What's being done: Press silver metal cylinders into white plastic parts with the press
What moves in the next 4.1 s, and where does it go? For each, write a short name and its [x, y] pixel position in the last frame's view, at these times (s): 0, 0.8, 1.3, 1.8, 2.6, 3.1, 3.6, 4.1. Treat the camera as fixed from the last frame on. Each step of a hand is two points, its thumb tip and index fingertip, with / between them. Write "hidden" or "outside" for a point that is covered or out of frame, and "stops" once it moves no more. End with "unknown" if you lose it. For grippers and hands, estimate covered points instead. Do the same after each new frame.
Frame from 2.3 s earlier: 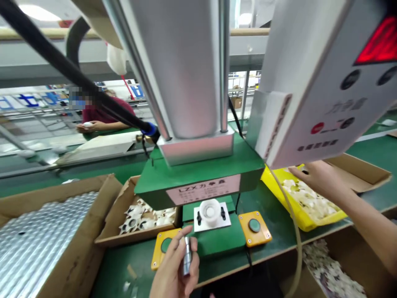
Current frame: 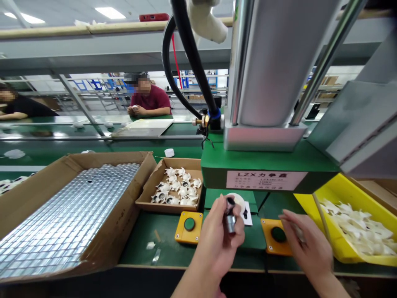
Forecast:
stack of silver metal cylinders: [230, 217] [240, 206] hidden hidden hidden [212, 218] hidden hidden
white plastic fan part: [236, 200] [236, 200] [236, 200] [236, 200] [236, 200] [229, 201] [222, 202] hidden
left hand: [226, 196]/[233, 203] [237, 182]/[243, 197] [195, 233]/[193, 225] [192, 232]/[192, 226] [193, 231]/[193, 225] [211, 198]/[212, 197] [216, 203]/[221, 208] [214, 206]/[218, 208]
right hand: [283, 225]/[280, 214] [284, 244]/[277, 233] [282, 247]/[276, 234] [281, 244]/[277, 233] [283, 248]/[279, 234] [249, 207]/[249, 198] [216, 209]/[214, 209] [203, 199]/[196, 197]

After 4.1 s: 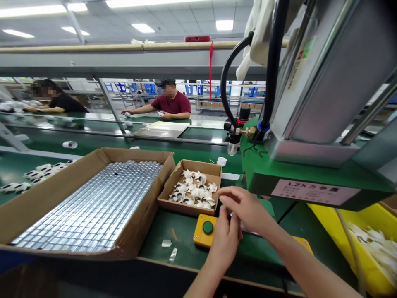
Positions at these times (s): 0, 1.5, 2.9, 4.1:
left hand: [235, 211]/[238, 214] [228, 205]/[227, 202] [209, 233]/[209, 225] [227, 209]/[229, 206]

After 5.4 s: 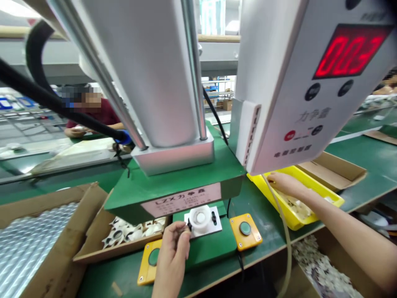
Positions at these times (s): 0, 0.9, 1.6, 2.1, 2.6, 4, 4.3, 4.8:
stack of silver metal cylinders: hidden [183, 227] [154, 258] hidden hidden hidden hidden hidden
left hand: [187, 231]/[185, 227] [182, 209]/[189, 223] [153, 238]/[163, 247] [152, 269]/[156, 259] [156, 269]/[162, 262] [183, 235]/[190, 249] [184, 231]/[188, 236] [199, 191]/[200, 204]
right hand: [270, 181]/[272, 183] [218, 216]/[214, 220] [213, 217]/[208, 224] [241, 227]/[232, 220] [251, 246]/[242, 237] [150, 220]/[149, 216] [206, 230]/[201, 221] [276, 197]/[271, 192]

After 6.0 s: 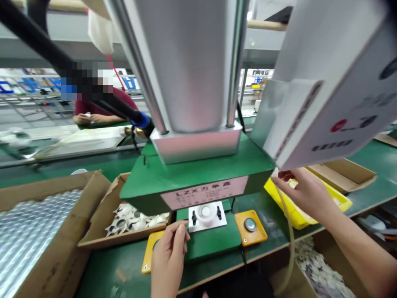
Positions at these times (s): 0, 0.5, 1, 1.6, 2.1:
white plastic fan part: [251, 193] [206, 208] [208, 209] [210, 208] [212, 214]
left hand: [186, 228]/[188, 226] [186, 234]/[190, 232] [189, 236]/[194, 233] [191, 239]/[198, 237] [157, 262]/[162, 250]
right hand: [272, 179]/[276, 176] [216, 219]/[201, 216] [223, 229]/[202, 222] [218, 234]/[202, 225] [256, 235]/[255, 227]

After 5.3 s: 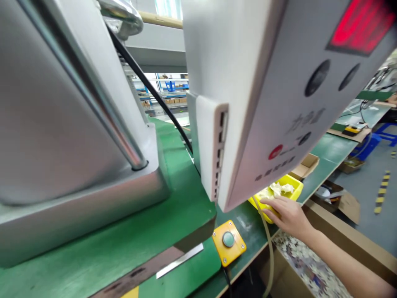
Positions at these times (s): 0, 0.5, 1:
right hand: [267, 212]/[262, 205] [256, 179]/[255, 178] [223, 207]/[218, 207]

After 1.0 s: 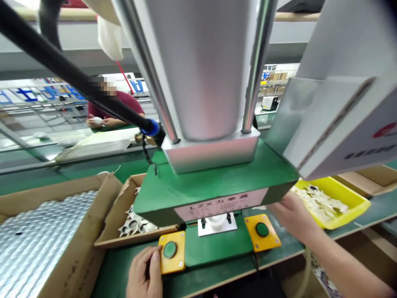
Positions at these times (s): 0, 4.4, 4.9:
stack of silver metal cylinders: hidden outside [180, 283]
left hand: [157, 256]/[159, 252] outside/[194, 274] [169, 258]/[179, 250]
right hand: [262, 193]/[255, 193] outside unknown

